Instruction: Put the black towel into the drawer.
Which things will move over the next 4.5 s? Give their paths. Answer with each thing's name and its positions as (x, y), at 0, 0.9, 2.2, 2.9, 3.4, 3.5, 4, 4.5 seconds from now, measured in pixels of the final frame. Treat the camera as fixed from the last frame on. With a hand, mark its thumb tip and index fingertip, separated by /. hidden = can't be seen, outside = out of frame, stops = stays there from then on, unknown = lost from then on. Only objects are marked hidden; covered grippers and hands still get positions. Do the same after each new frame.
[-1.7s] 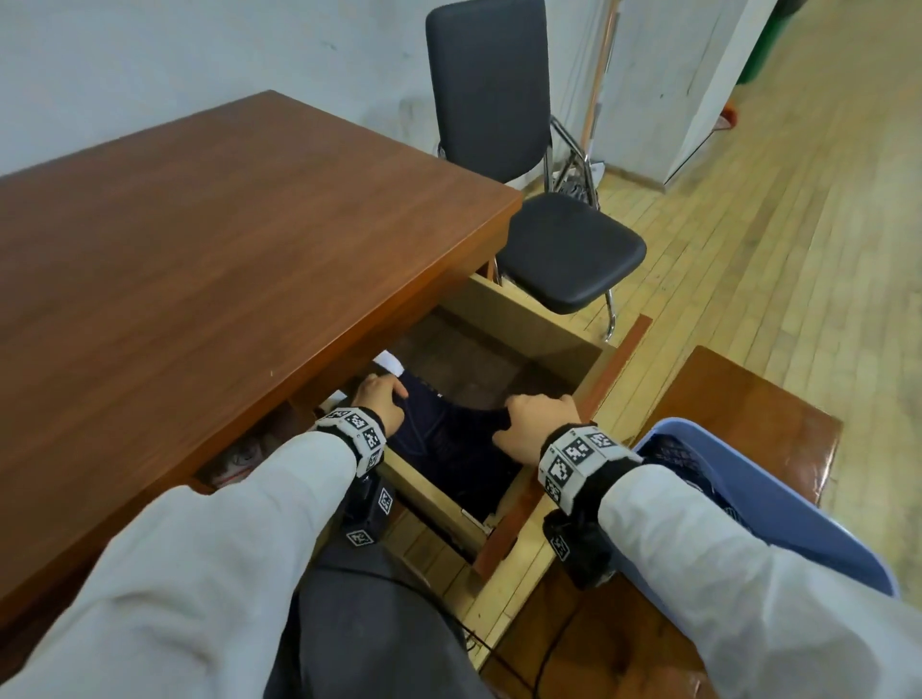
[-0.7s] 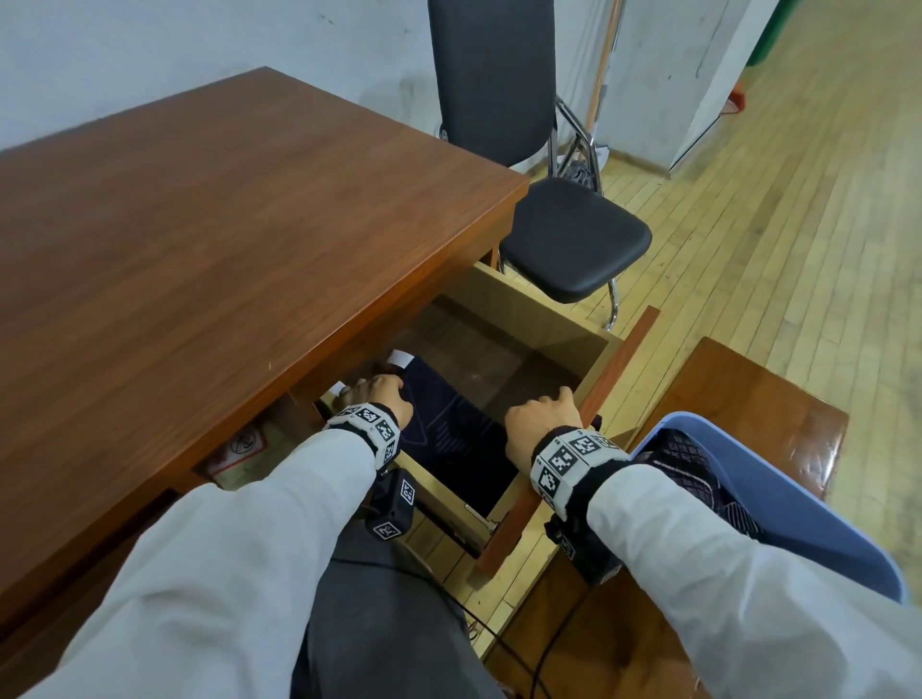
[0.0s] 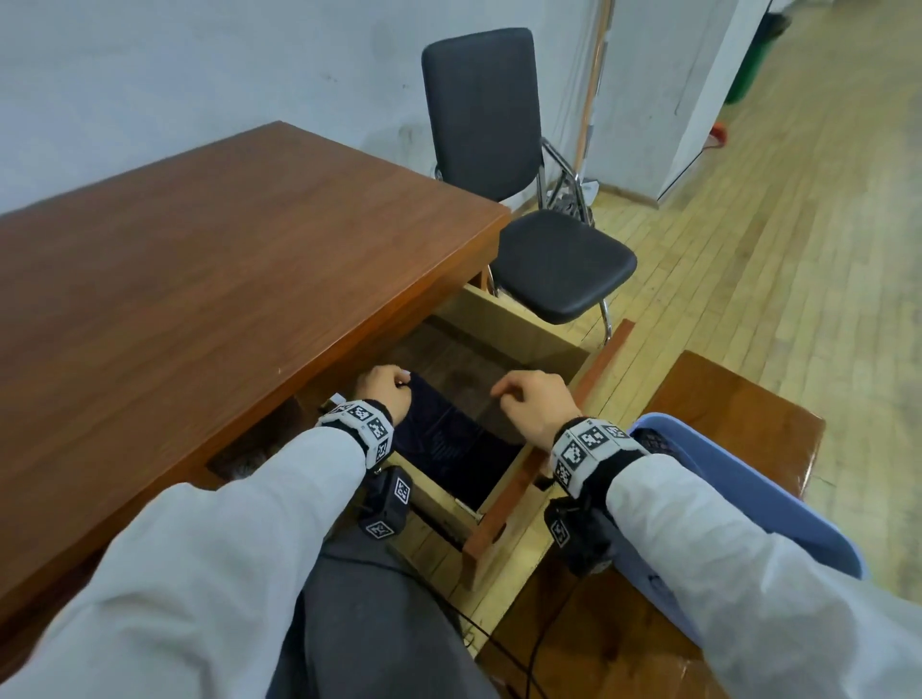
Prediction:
black cloth with mesh pattern: (663, 447) (667, 483) (538, 375) (491, 358) (494, 370) (494, 369) (493, 392) (493, 392)
left hand: (400, 387)/(409, 380) (640, 488)/(597, 467) (466, 332)/(461, 320) (438, 350)/(438, 346) (437, 366)/(437, 354) (438, 366)/(440, 354) (474, 352)/(488, 353) (563, 412)/(569, 408)
right hand: (506, 393)/(491, 395) (653, 488)/(673, 479) (573, 332)/(579, 350) (536, 362)/(537, 354) (536, 369)/(536, 372) (534, 360)/(530, 367) (556, 332)/(547, 338) (681, 472)/(698, 483)

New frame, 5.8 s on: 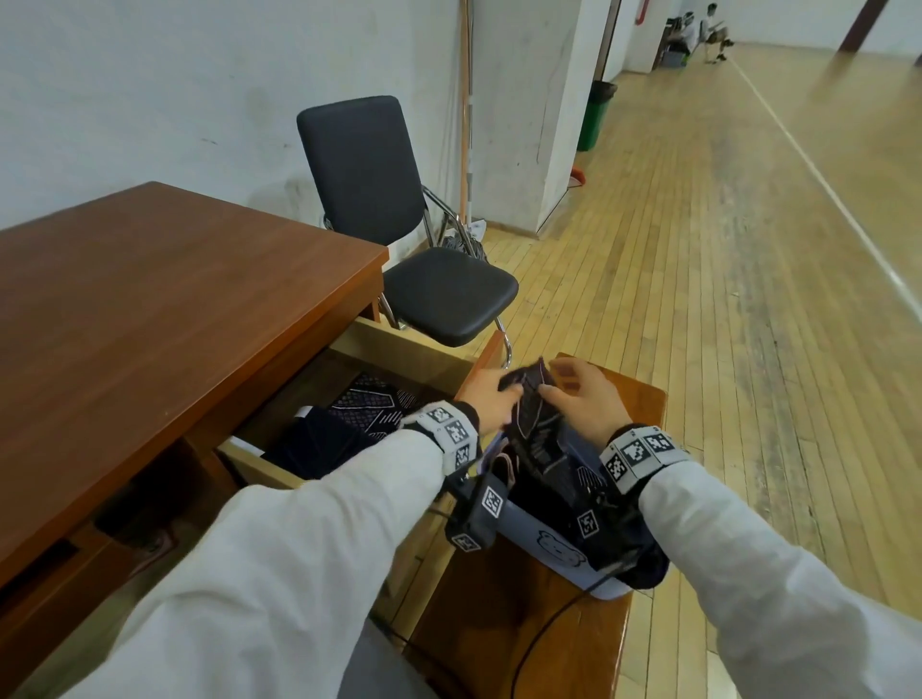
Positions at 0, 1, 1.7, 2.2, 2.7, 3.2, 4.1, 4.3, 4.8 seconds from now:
black cloth with mesh pattern: (542, 425) (386, 374) (377, 381) (380, 390) (378, 390) (364, 396) stops
black cloth with white lines: hidden hidden hidden hidden hidden hidden (566, 499) (574, 499) (563, 467)
left hand: (518, 384)/(526, 395) (346, 356)/(359, 358) (341, 392)/(335, 392) (332, 399)/(330, 390) (339, 413)/(333, 390) (353, 387)/(365, 378) (455, 401)/(459, 406) (452, 404)/(458, 406) (463, 398)/(457, 403)
right hand: (537, 386)/(548, 364) (440, 361)/(444, 360) (425, 381)/(428, 369) (432, 395)/(431, 379) (429, 390)/(430, 387) (414, 363)/(406, 363) (557, 456)/(541, 463) (555, 463)/(543, 457) (551, 406)/(537, 408)

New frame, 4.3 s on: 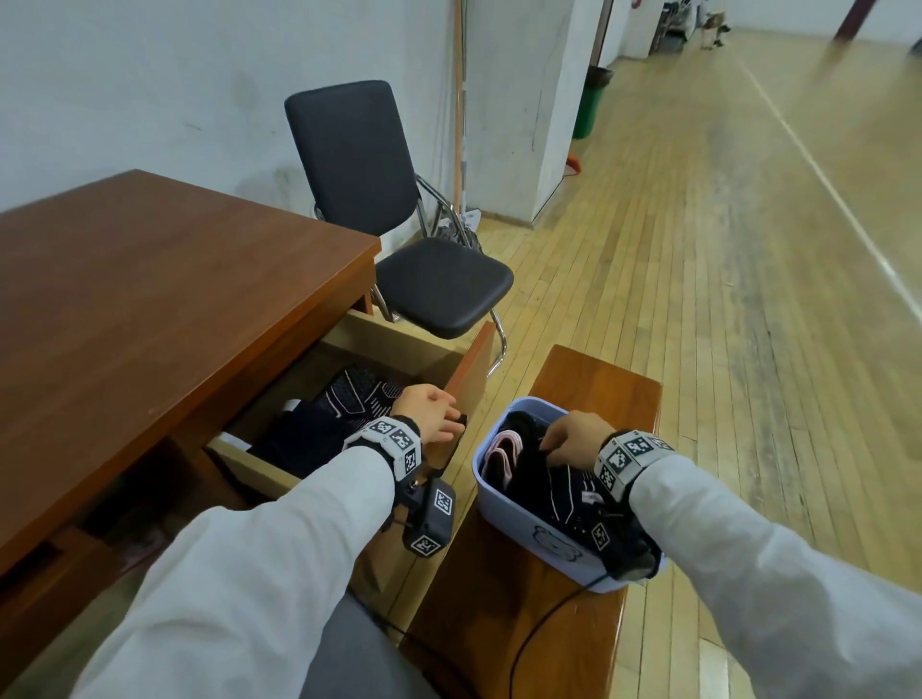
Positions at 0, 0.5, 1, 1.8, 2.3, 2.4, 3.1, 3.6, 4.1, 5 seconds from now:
black cloth with white lines: (571, 493) (559, 462) (536, 456) (478, 398) (401, 373) (396, 380) (380, 408) (378, 410) (378, 407) (351, 392)
left hand: (447, 398)/(453, 400) (458, 393)/(452, 397) (487, 415)/(500, 405) (405, 366)/(398, 369) (331, 349)/(325, 336) (325, 356)/(340, 351) (324, 392)/(343, 375) (322, 390)/(338, 373) (322, 383)/(344, 360) (405, 362)/(415, 369)
right hand: (551, 457)/(539, 451) (547, 400)/(533, 402) (538, 402)/(541, 375) (556, 397)/(559, 396) (456, 344)/(465, 331) (446, 342)/(447, 321) (419, 389)/(421, 396) (414, 395)/(419, 399) (415, 394)/(418, 398) (450, 355)/(468, 380)

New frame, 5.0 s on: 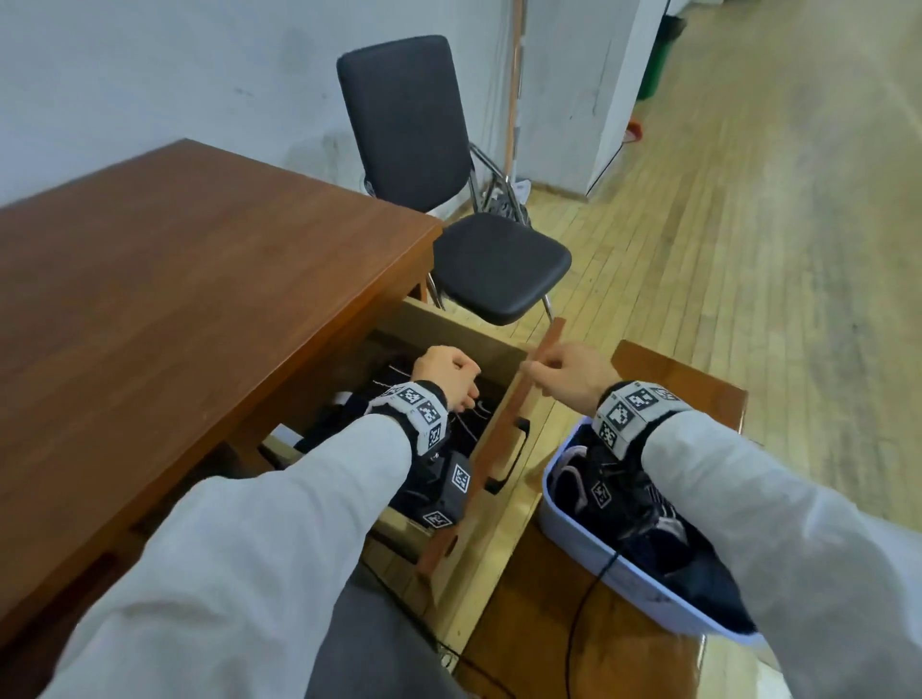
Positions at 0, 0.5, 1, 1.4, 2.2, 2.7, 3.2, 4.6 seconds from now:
dark navy cloth: hidden (655, 549) (661, 533) (586, 511) (542, 432) (441, 359) (429, 365) (410, 401)
left hand: (470, 365)/(480, 374) (504, 414)/(512, 431) (545, 377)/(529, 429) (512, 427)/(502, 423) (447, 389)/(449, 383) (382, 362)/(389, 347) (381, 366)/(383, 356) (381, 378)/(392, 368)
right hand: (522, 361)/(541, 391) (581, 452)/(629, 481) (587, 404)/(588, 420) (597, 437)/(590, 439) (598, 366)/(606, 381) (499, 343)/(509, 326) (484, 372)/(488, 360) (485, 346)/(485, 355)

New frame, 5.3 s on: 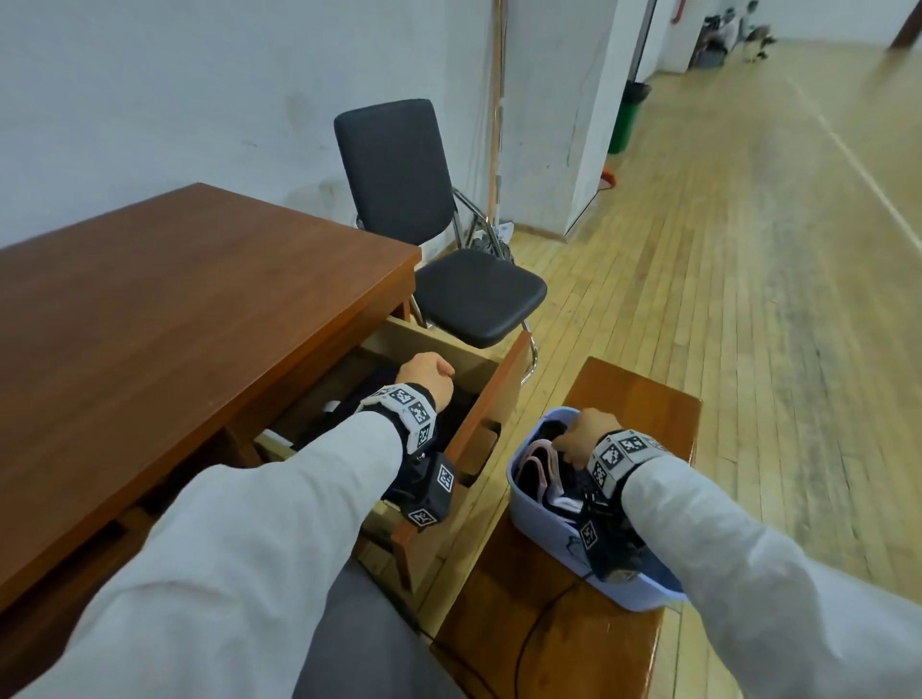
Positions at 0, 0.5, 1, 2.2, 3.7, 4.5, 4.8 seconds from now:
black cloth with mesh pattern: (573, 468) (577, 452) (563, 426) (449, 296) (405, 391) stops
left hand: (441, 374)/(452, 370) (440, 385)/(447, 378) (550, 338)/(555, 379) (410, 275)/(424, 272) (359, 394)/(376, 378) (369, 393)/(373, 383) (374, 395)/(374, 378)
right hand: (556, 439)/(570, 451) (588, 420)/(591, 439) (540, 364)/(545, 388) (482, 353)/(465, 372) (453, 396)/(455, 397) (447, 400)/(457, 403) (446, 409)/(453, 406)

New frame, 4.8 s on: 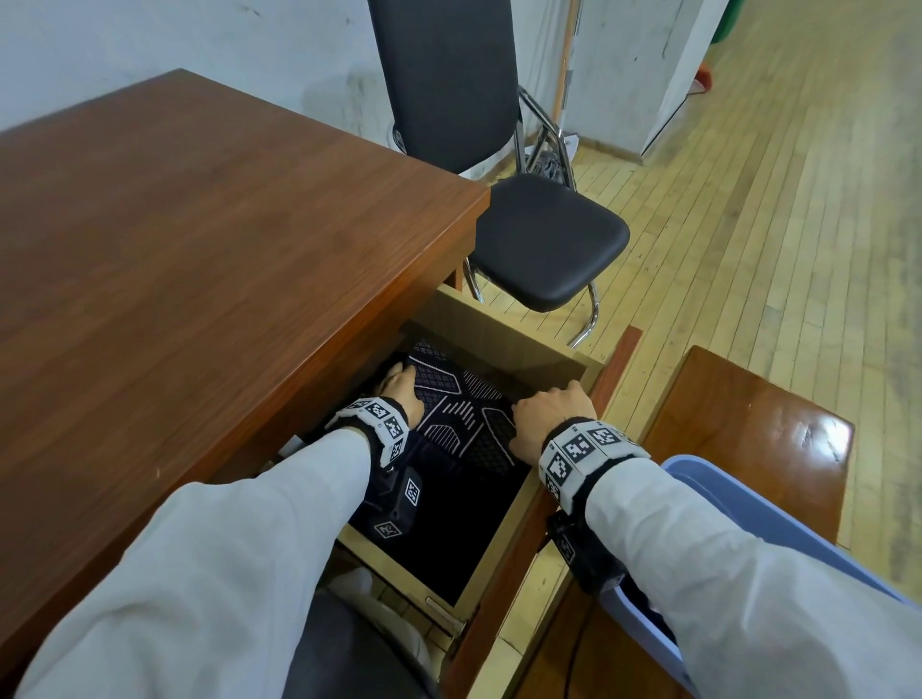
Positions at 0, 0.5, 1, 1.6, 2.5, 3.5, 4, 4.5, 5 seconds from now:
black cloth with mesh pattern: (461, 411) (441, 437) (441, 437) (441, 437) (441, 437) (441, 437) (441, 437) hidden hidden
black cloth with white lines: hidden hidden hidden (704, 561) (722, 563) (721, 504) (589, 464) (507, 421) (463, 405)
left hand: (413, 397)/(412, 368) (431, 397)/(449, 371) (529, 406)/(545, 411) (568, 477)/(570, 469) (578, 477)/(580, 469) (637, 507)/(582, 445) (545, 421)/(510, 400) (435, 404)/(429, 383) (403, 388)/(410, 388)
right hand: (513, 432)/(520, 423) (500, 368)/(513, 415) (686, 421)/(671, 426) (702, 556)/(709, 580) (730, 547)/(730, 551) (774, 422)/(751, 406) (660, 514)/(669, 502) (608, 378)/(611, 389) (525, 378)/(535, 367)

